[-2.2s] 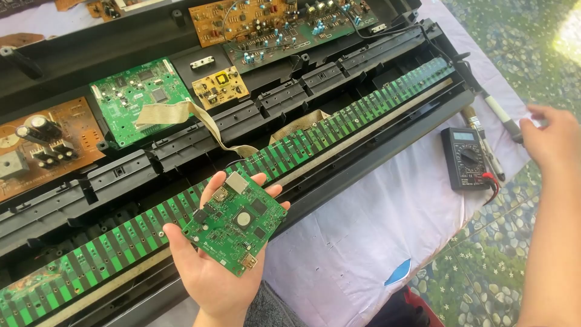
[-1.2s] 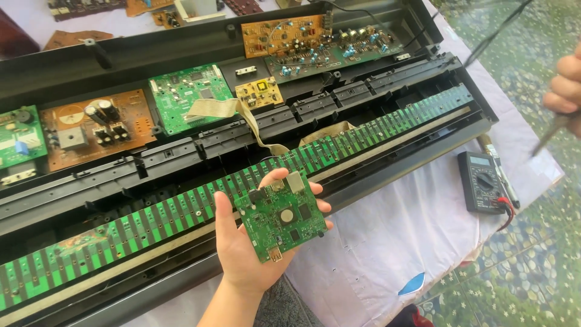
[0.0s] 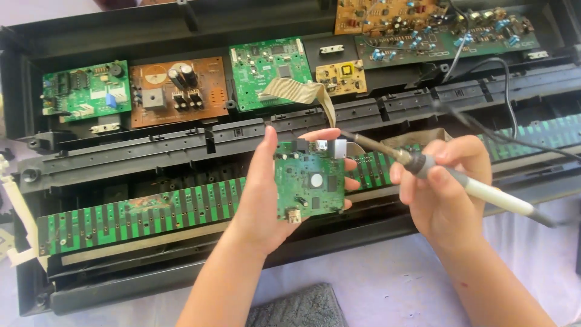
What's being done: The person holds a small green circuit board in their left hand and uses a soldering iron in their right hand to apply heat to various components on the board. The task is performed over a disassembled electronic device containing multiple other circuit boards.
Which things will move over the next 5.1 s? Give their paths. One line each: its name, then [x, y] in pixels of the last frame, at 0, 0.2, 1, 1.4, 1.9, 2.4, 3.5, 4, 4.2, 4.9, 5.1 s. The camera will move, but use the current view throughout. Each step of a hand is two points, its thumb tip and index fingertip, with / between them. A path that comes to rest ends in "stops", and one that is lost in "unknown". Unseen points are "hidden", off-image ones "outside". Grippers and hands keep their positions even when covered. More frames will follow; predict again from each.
small green circuit board with ports: [310, 179] [297, 171] [302, 181] [303, 182] [302, 177] stops
white and grey soldering iron: [436, 170] [437, 181] [422, 174] [423, 173] [431, 167] [418, 170] [409, 171] stops
left hand: [271, 126]/[340, 135] [254, 126]/[321, 121] [262, 133]/[327, 128] [267, 133]/[331, 131] [264, 130]/[326, 128] stops
right hand: [434, 169]/[440, 165] [444, 168]/[447, 170] [426, 162]/[422, 166] [429, 163]/[425, 169] [435, 152]/[428, 160] [421, 154]/[416, 162] [416, 158]/[410, 161] [416, 162]/[410, 164] [420, 160]/[413, 162] stops

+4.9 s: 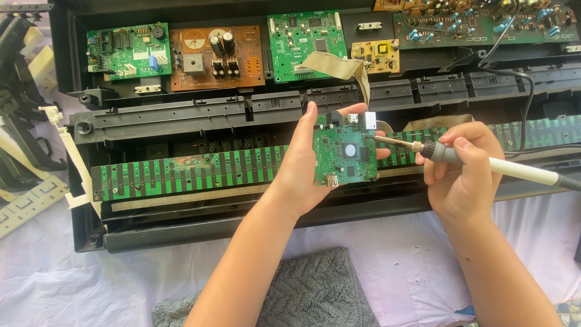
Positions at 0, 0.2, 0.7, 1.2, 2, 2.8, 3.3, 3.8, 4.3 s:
small green circuit board with ports: [345, 149] [345, 149] [345, 149] [345, 149] [347, 149] [352, 148] [360, 154] [338, 139] [346, 144]
white and grey soldering iron: [448, 155] [446, 154] [443, 164] [423, 170] [447, 166] [436, 185] [415, 193] [429, 191] [441, 173]
left hand: [313, 102]/[368, 107] [314, 102]/[368, 108] [315, 103]/[368, 107] [316, 102]/[368, 103] [322, 102]/[370, 99] [328, 109]/[372, 119] [350, 124]/[378, 110] [302, 98]/[368, 107] [304, 100]/[378, 110]
right hand: [455, 145]/[446, 148] [454, 144]/[446, 147] [453, 154]/[447, 153] [427, 164]/[425, 160] [458, 155]/[449, 157] [449, 200]/[432, 175] [406, 203]/[394, 180] [444, 213]/[415, 183] [465, 184]/[430, 165]

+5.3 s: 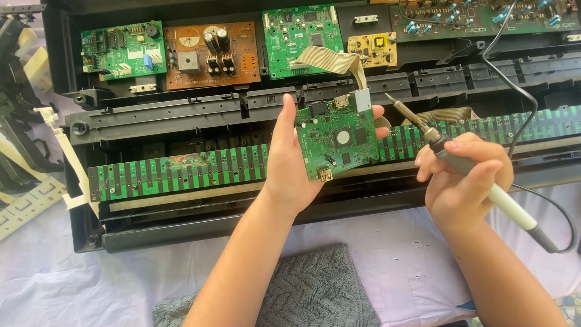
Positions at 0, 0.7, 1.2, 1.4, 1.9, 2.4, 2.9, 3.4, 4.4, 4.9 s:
small green circuit board with ports: [337, 136] [345, 142] [345, 142] [342, 140] [343, 141] [342, 141] [346, 146] [342, 143] [355, 149] [348, 147]
white and grey soldering iron: [453, 159] [419, 178] [420, 176] [422, 172] [413, 178] [413, 178] [415, 184] [412, 191] [398, 186] [395, 191]
left hand: [292, 97]/[368, 98] [305, 103]/[375, 107] [306, 102]/[375, 105] [304, 100]/[376, 110] [305, 102]/[370, 102] [308, 105]/[367, 101] [315, 112]/[371, 99] [297, 113]/[358, 96] [328, 125]/[361, 91] [314, 119]/[360, 94]
right hand: [491, 167]/[448, 151] [427, 190]/[403, 176] [429, 186]/[406, 174] [435, 182]/[408, 172] [421, 194]/[398, 175] [420, 194]/[401, 174] [417, 204]/[399, 180] [410, 206]/[393, 183] [383, 189]/[376, 175] [378, 193]/[371, 178]

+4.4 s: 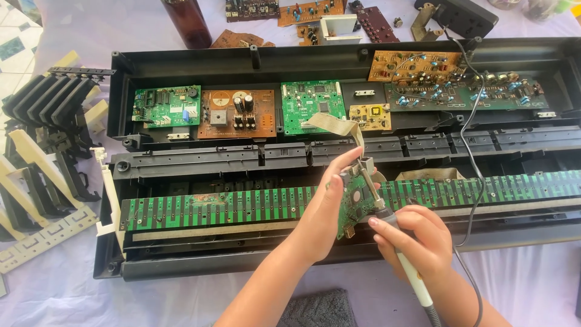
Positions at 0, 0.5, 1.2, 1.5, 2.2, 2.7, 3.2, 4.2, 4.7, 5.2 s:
left hand: [333, 176]/[361, 151] [322, 170]/[360, 153] [318, 166]/[366, 155] stops
right hand: [380, 234]/[374, 221] [376, 238]/[370, 223] [382, 246]/[376, 230] [382, 247]/[376, 231] [386, 249]/[378, 231] [388, 245]/[381, 227] [389, 245]/[381, 226] [388, 245]/[380, 226] [390, 245]/[381, 227] [393, 245]/[383, 226]

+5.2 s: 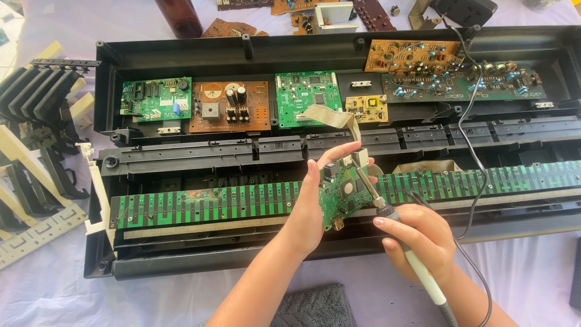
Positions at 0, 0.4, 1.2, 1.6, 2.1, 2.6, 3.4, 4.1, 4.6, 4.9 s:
small green circuit board with ports: [345, 190] [346, 190] [337, 186] [337, 183] [335, 185] [334, 186] [342, 187] [343, 194] [347, 200] [342, 201]
white and grey soldering iron: [395, 229] [395, 228] [393, 231] [397, 225] [391, 230] [392, 225] [377, 230] [391, 239] [387, 238] [396, 235]
left hand: [312, 161]/[361, 148] [313, 161]/[362, 148] [299, 153]/[355, 143] [299, 152]/[356, 143] [299, 153]/[351, 143] [297, 153]/[350, 143] [313, 156]/[356, 142] [318, 185]/[360, 150] [328, 186]/[366, 152] [314, 177]/[364, 151]
right hand: [390, 240]/[380, 220] [388, 240]/[380, 220] [388, 244]/[378, 221] [391, 235]/[391, 212] [385, 237]/[383, 214] [387, 234]/[386, 210] [369, 241]/[367, 213] [389, 255]/[383, 219] [385, 251]/[379, 221] [397, 249]/[389, 218]

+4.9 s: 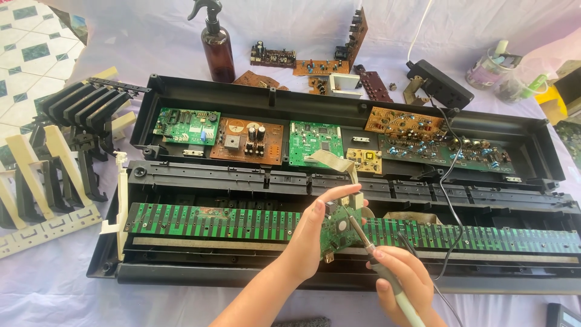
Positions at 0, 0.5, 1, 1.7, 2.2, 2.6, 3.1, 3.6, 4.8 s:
left hand: [322, 202]/[361, 189] [318, 201]/[361, 187] [319, 200]/[359, 186] [319, 200]/[356, 184] [319, 200]/[357, 185] [314, 199]/[356, 185] [305, 196]/[364, 192] [310, 195]/[370, 195] [314, 199]/[368, 193]
right hand: [382, 282]/[377, 254] [376, 281]/[369, 255] [377, 277]/[371, 252] [372, 280]/[366, 253] [377, 284]/[370, 256] [379, 280]/[371, 255] [368, 282]/[366, 255] [377, 286]/[370, 258] [381, 289]/[370, 261]

